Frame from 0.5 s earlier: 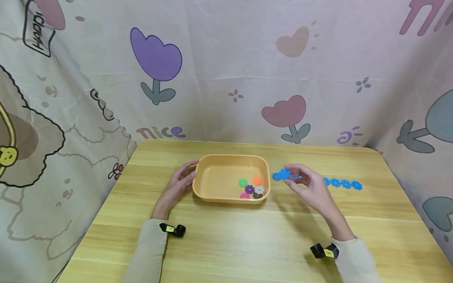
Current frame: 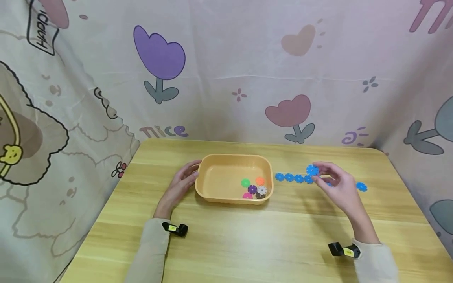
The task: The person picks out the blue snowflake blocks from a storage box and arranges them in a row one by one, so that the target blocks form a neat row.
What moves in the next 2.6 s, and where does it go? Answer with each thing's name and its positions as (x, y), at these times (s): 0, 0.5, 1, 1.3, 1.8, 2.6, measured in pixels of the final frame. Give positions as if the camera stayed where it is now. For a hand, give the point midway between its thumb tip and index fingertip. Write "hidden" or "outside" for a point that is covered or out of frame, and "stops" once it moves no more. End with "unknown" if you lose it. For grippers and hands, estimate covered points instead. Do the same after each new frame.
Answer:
blue snowflake block: (313, 170) (340, 168) (362, 172) (371, 177) (375, 184) (374, 189)
right hand: (312, 172) (340, 170) (362, 174) (372, 178) (375, 183) (376, 190)

